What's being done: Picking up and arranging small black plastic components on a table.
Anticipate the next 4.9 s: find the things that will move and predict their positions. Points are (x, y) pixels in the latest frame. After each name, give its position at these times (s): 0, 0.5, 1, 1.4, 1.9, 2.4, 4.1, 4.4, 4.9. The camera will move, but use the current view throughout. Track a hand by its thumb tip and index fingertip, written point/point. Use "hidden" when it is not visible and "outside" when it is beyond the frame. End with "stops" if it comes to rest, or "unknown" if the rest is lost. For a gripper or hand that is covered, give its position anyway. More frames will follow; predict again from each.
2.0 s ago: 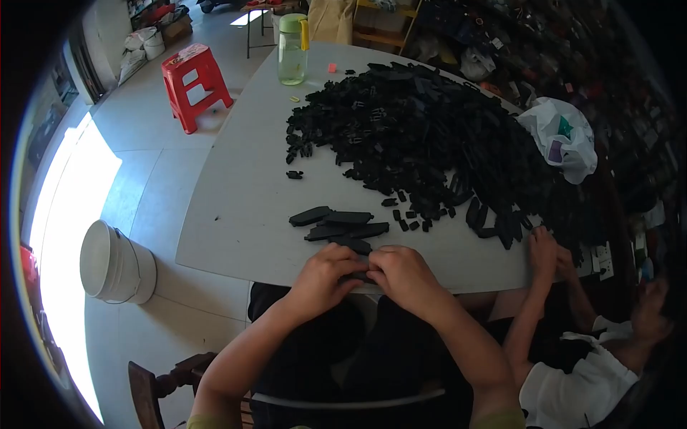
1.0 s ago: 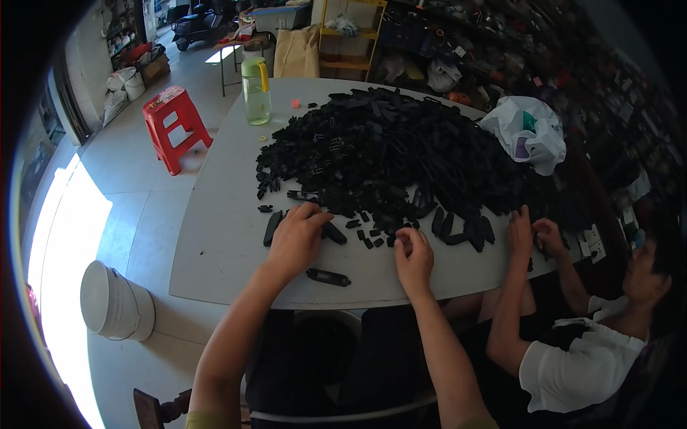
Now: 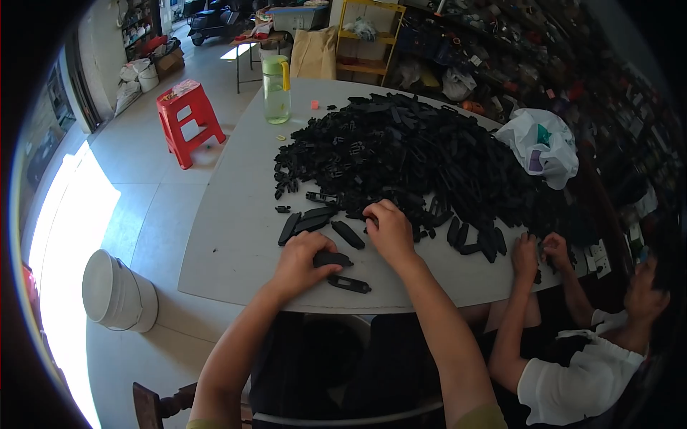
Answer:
black oblong plastic shell: (332, 260) (340, 260) (340, 260) (340, 260) (337, 263) (345, 267) (356, 276) stops
black oblong plastic shell: (348, 235) (348, 235) (348, 235) (348, 235) (348, 235) (348, 235) (342, 256) stops
small black plastic clip: hidden hidden hidden hidden hidden hidden hidden (356, 220) (359, 246)
left hand: (337, 266)/(331, 253) (336, 266)/(340, 250) (338, 267)/(342, 253) (337, 268)/(341, 252) (338, 270)/(341, 246) (334, 261)/(337, 235) (334, 255)/(340, 246) stops
right hand: (369, 220)/(367, 214) (381, 217)/(379, 213) (397, 257)/(398, 254) (365, 260)/(364, 254) (350, 256)/(351, 255) (361, 263)/(361, 260) (371, 220)/(370, 214) (358, 223)/(356, 213) (362, 244)/(362, 241)

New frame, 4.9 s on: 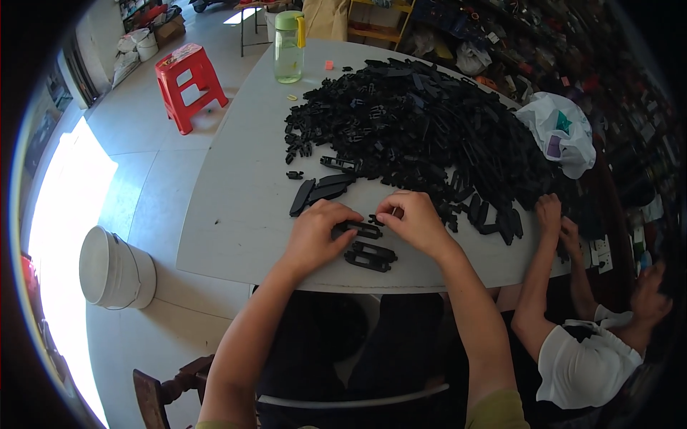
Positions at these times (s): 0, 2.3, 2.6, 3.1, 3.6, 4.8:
black oblong plastic shell: (361, 228) (376, 244) stops
black oblong plastic shell: (326, 192) (351, 200) (375, 210) (377, 230) stops
left hand: (352, 232)/(357, 219) (320, 198)/(326, 205) (332, 202)/(337, 199) (362, 228)/(368, 217) (363, 228)/(367, 218) (367, 269)/(371, 219)
right hand: (379, 217)/(379, 213) (348, 208)/(342, 183) (379, 215)/(378, 195) (398, 184)/(395, 178) (391, 194)/(387, 191) (391, 227)/(387, 226)

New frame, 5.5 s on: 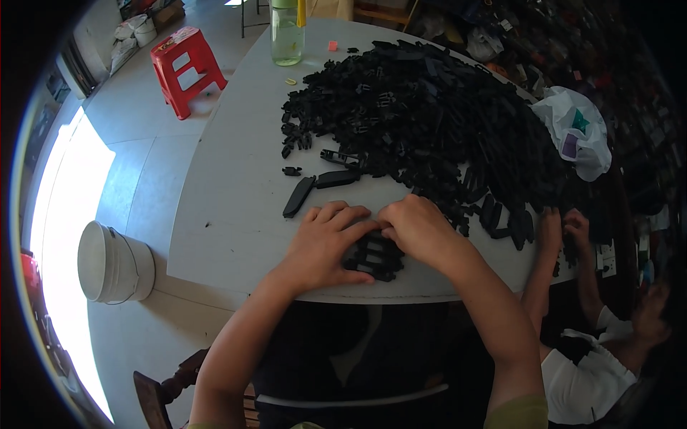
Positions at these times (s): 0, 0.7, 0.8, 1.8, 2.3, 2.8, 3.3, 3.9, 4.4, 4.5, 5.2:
black oblong plastic shell: (337, 178) (342, 191) (345, 190) (379, 217) (388, 224) (387, 224) (387, 224) (388, 226) (393, 228) stops
small black plastic clip: hidden hidden hidden hidden (387, 180) (393, 187) (396, 217) hidden hidden hidden hidden
left hand: (368, 278)/(377, 224) (372, 272)/(377, 218) (371, 272)/(377, 218) (370, 271)/(385, 213) (371, 271)/(383, 215) (372, 271)/(385, 216) (370, 270)/(379, 214) (370, 273)/(379, 213) (373, 272)/(382, 212) (371, 273)/(380, 213) (382, 252)/(378, 216)
right hand: (387, 229)/(391, 231) (340, 180)/(350, 175) (345, 181)/(355, 178) (397, 225)/(394, 210) (399, 172)/(389, 167) (399, 188)/(402, 184) (395, 219)/(396, 215) (390, 215)/(394, 214) (400, 220)/(400, 219) (406, 212)/(407, 211) (351, 174)/(361, 167)

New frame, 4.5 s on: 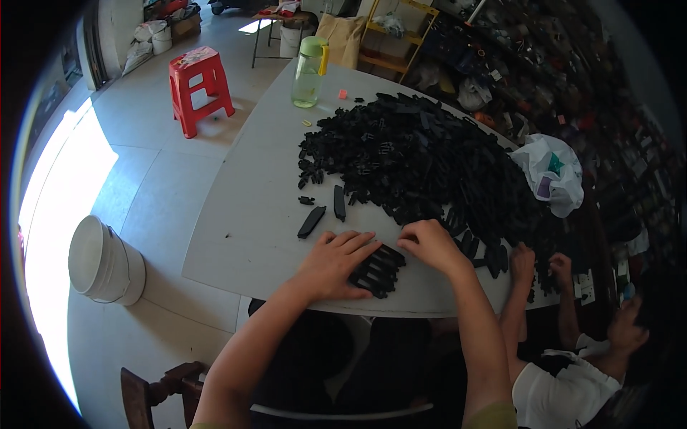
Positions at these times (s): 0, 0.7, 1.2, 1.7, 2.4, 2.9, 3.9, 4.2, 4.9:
black oblong plastic shell: (339, 203) (347, 196) (394, 243) (394, 242) (397, 244) (394, 245) (386, 272) (391, 278) (392, 275)
left hand: (366, 292)/(377, 240) (378, 272)/(376, 243) (379, 277)/(381, 239) stops
right hand: (398, 241)/(399, 241) (353, 207)/(361, 202) (394, 221)/(398, 216) (388, 216)/(392, 216) (396, 238)/(399, 238) (393, 242)/(398, 244) (384, 271)/(391, 275) (413, 241)/(418, 236) (398, 267)/(398, 265)

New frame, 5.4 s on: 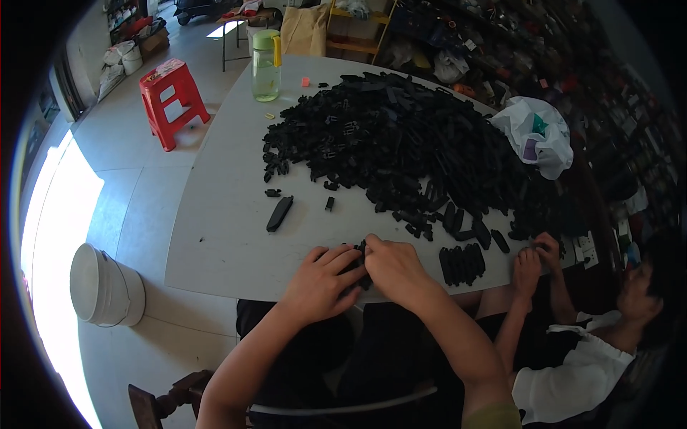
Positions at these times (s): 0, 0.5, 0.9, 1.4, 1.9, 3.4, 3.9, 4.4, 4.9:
left hand: (355, 290)/(362, 271) (352, 284)/(364, 261) (350, 285)/(354, 267) (350, 285)/(357, 268) (352, 288)/(360, 270) (348, 284)/(355, 269) (345, 284)/(350, 271) (329, 289)/(335, 272) (330, 290)/(334, 274)
right hand: (375, 266)/(374, 262) (417, 235)/(424, 236) (384, 244)/(385, 238) (362, 249)/(359, 246) (367, 252)/(366, 248) (356, 246)/(358, 241) (353, 259)/(353, 255) (435, 229)/(437, 223) (410, 227)/(410, 222)

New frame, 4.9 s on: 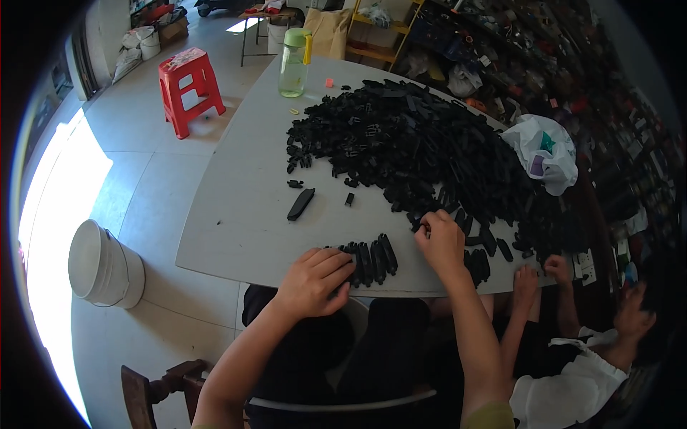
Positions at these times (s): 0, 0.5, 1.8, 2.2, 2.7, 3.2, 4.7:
black oblong plastic shell: hidden hidden (344, 260) (332, 255) (331, 255) (350, 265) hidden
left hand: (345, 282)/(351, 266) (345, 280)/(354, 267) (343, 281)/(349, 270) (342, 281)/(343, 274) (343, 285)/(343, 279) (342, 282)/(348, 269) (343, 280)/(342, 274)
right hand: (425, 228)/(425, 223) (363, 245)/(366, 243) (434, 239)/(437, 235) (351, 252)/(355, 245) (351, 260)/(352, 258) (417, 233)/(429, 234) (366, 257)/(349, 236)

